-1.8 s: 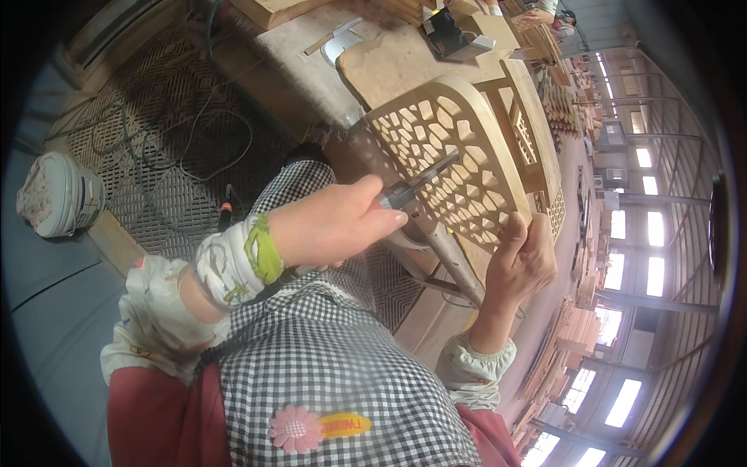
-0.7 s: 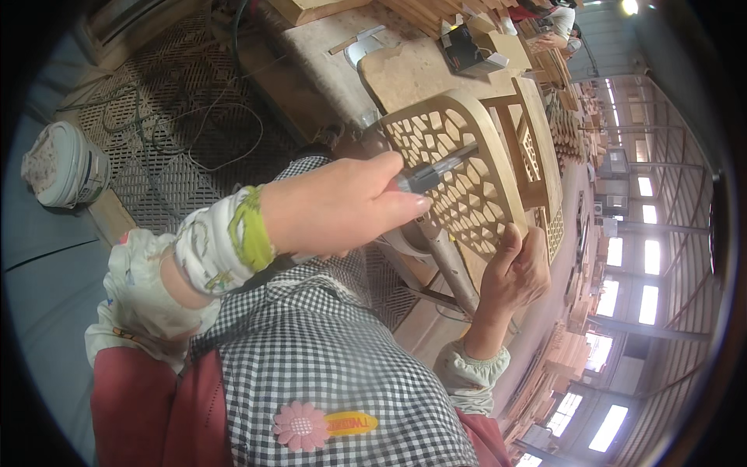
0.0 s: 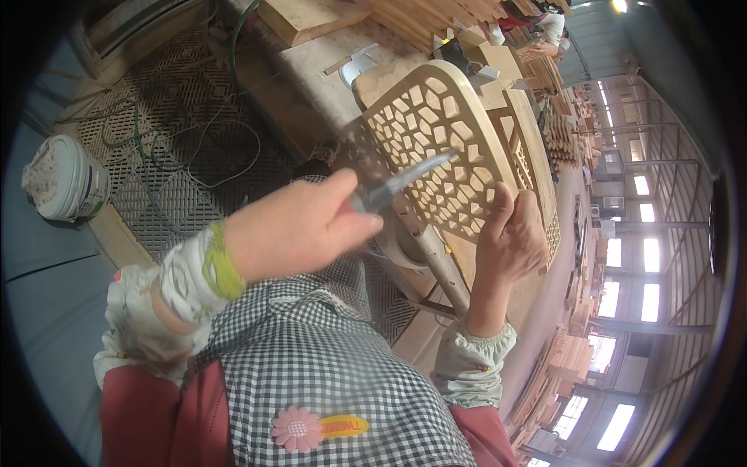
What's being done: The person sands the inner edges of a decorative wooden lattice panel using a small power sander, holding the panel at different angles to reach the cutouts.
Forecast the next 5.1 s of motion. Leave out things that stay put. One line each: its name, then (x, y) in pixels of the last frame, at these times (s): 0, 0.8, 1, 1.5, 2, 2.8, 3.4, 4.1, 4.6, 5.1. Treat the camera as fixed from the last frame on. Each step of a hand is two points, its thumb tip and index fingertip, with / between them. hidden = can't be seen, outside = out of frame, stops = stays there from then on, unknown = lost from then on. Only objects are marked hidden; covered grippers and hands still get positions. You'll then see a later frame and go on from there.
small red and gray power sander: (373, 198) (376, 201) (394, 171) (399, 177) (411, 182) (387, 197) (422, 190) (420, 189) (415, 180) (398, 212)
left hand: (369, 222)/(344, 210) (378, 224)/(347, 205) (392, 195)/(364, 176) (404, 198)/(374, 189) (406, 209)/(384, 183) (389, 220)/(361, 204) (426, 208)/(406, 214) (426, 208)/(400, 201) (421, 198)/(398, 195) (400, 236)/(378, 223)

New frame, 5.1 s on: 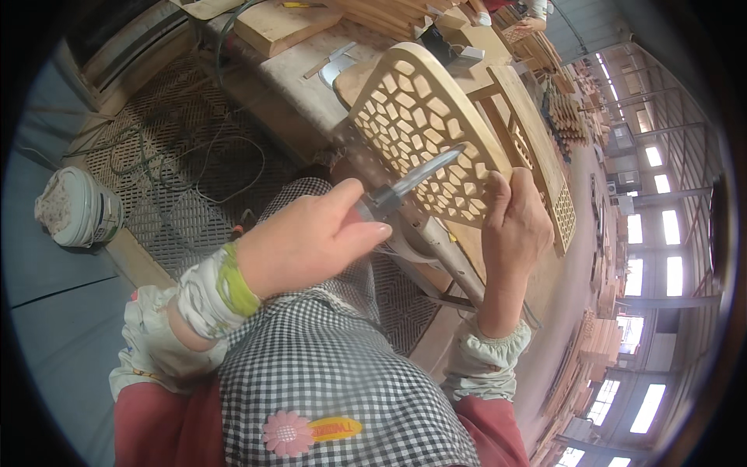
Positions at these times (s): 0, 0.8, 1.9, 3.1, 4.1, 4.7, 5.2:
small red and gray power sander: (376, 204) (404, 199) (417, 194) (380, 188) (370, 201) (382, 186) (367, 207)
left hand: (380, 229)/(357, 218) (401, 227)/(371, 207) (407, 227)/(381, 201) (380, 215)/(352, 198) (374, 225)/(352, 220) (397, 175)/(378, 206) (373, 216)/(358, 233)
right hand: (493, 171)/(507, 197) (477, 171)/(498, 204) (483, 168)/(499, 200) (488, 166)/(505, 201) (488, 167)/(505, 201) (484, 176)/(500, 203) (494, 166)/(507, 200)

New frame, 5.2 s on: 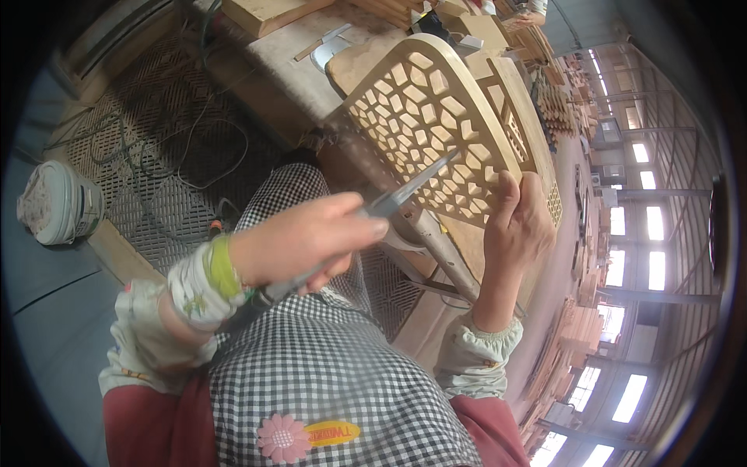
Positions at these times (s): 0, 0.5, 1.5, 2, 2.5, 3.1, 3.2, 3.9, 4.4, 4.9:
small red and gray power sander: (373, 210) (394, 208) (390, 213) (380, 199) (398, 181) (386, 193) (387, 194) (393, 177) (373, 213) (400, 185)
left hand: (380, 221)/(363, 238) (401, 225)/(372, 215) (396, 241)/(379, 227) (381, 225)/(357, 203) (389, 209)/(371, 186) (393, 212)/(378, 193) (390, 213)/(375, 187) (382, 208)/(365, 180) (371, 234)/(348, 216) (393, 212)/(374, 190)
right hand: (502, 169)/(511, 202) (490, 171)/(506, 207) (505, 170)/(511, 199) (505, 168)/(512, 201) (499, 168)/(509, 200) (504, 164)/(513, 199) (505, 163)/(513, 199) (504, 159)/(511, 194) (510, 150)/(514, 181) (500, 152)/(512, 191)

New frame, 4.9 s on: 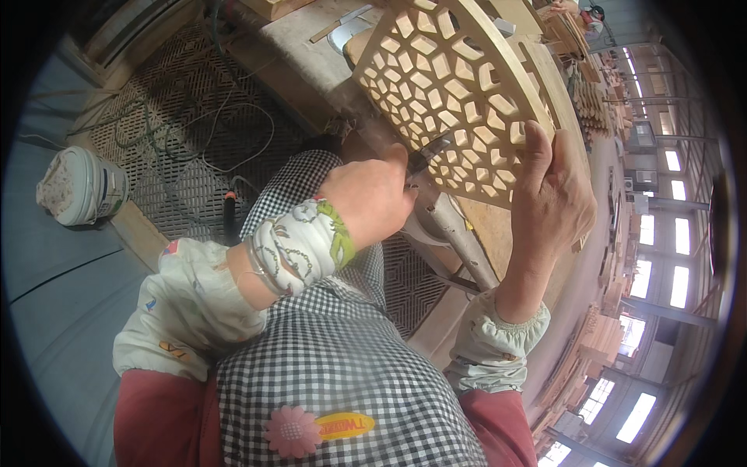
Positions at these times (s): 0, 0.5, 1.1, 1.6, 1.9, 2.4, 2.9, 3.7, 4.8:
wooden lattice panel: (451, 99) (451, 97) (451, 95) (449, 95) (447, 94) (440, 98) (439, 98) (440, 97) (456, 76)
small red and gray power sander: (414, 163) (408, 166) (392, 166) (403, 163) (389, 197) (422, 191) (420, 184) (424, 190) (492, 188)
left hand: (405, 194)/(384, 168) (403, 190)/(379, 168) (407, 175)/(399, 181) (412, 181)/(399, 180) (392, 230)/(363, 208) (415, 225)/(388, 198) (421, 214)/(392, 187) (426, 220)/(395, 196) (478, 224)/(487, 163)
right hand: (527, 120)/(543, 171) (525, 119)/(541, 171) (526, 119)/(543, 169) (532, 120)/(543, 168) (524, 128)/(538, 174) (507, 138)/(529, 183) (510, 137)/(531, 185) (516, 134)/(535, 183) (573, 164)/(554, 153)

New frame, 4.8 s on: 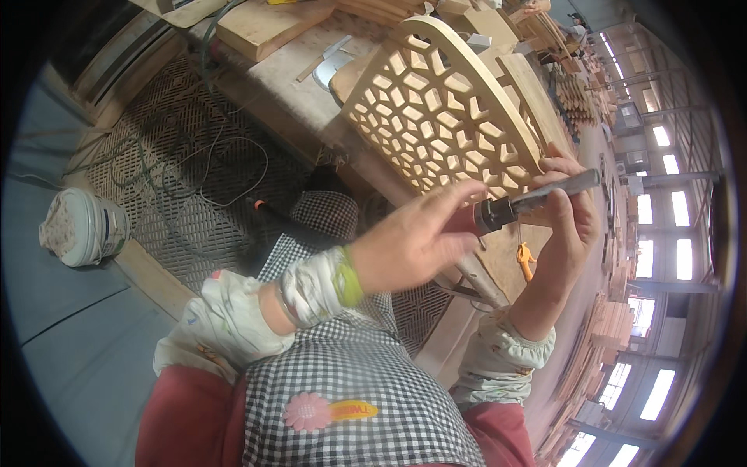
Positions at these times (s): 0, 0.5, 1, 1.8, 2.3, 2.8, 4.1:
wooden lattice panel: (441, 117) (451, 121) (445, 139) (447, 146) (444, 145) (438, 141) (435, 139)
small red and gray power sander: (481, 217) (471, 241) (338, 300) (397, 233) (421, 218) (415, 225) (405, 212)
left hand: (471, 250)/(475, 192) (451, 252)/(477, 255) (330, 319)/(341, 296) (395, 265)/(371, 226) (417, 249)/(388, 225) (411, 257)/(382, 234) (400, 248)/(367, 222)
right hand: (553, 189)/(536, 178) (549, 235)/(535, 208) (511, 187)/(528, 212) (510, 202)/(531, 234) (509, 204)/(530, 230) (512, 196)/(530, 219) (510, 201)/(529, 223)

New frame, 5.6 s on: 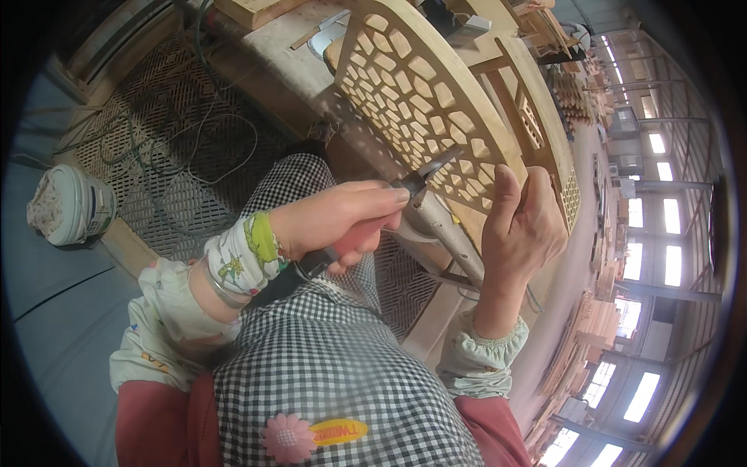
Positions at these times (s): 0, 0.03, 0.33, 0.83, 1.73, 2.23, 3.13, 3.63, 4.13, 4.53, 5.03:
wooden lattice panel: (424, 105) (424, 105) (426, 111) (427, 109) (436, 117) (439, 118) (431, 112) (427, 114) (430, 115) (429, 115) (426, 120)
small red and gray power sander: (397, 196) (398, 196) (405, 185) (398, 174) (404, 190) (395, 197) (403, 191) (402, 184) (407, 187) (388, 212) (414, 185)
left hand: (399, 194)/(391, 226) (401, 192)/(393, 224) (413, 197)/(393, 186) (397, 195)/(368, 182) (402, 211)/(379, 193) (400, 210)/(375, 192) (402, 208)/(377, 198) (405, 198)/(383, 185) (406, 206)/(383, 194) (388, 232)/(361, 221) (408, 208)/(385, 191)
right hand: (494, 162)/(517, 203) (493, 162)/(517, 203) (492, 166)/(516, 200) (497, 156)/(519, 200) (494, 151)/(515, 194) (498, 147)/(517, 191) (496, 145)/(516, 188) (504, 141)/(519, 188) (509, 149)/(521, 190) (510, 150)/(522, 192) (497, 152)/(516, 198)

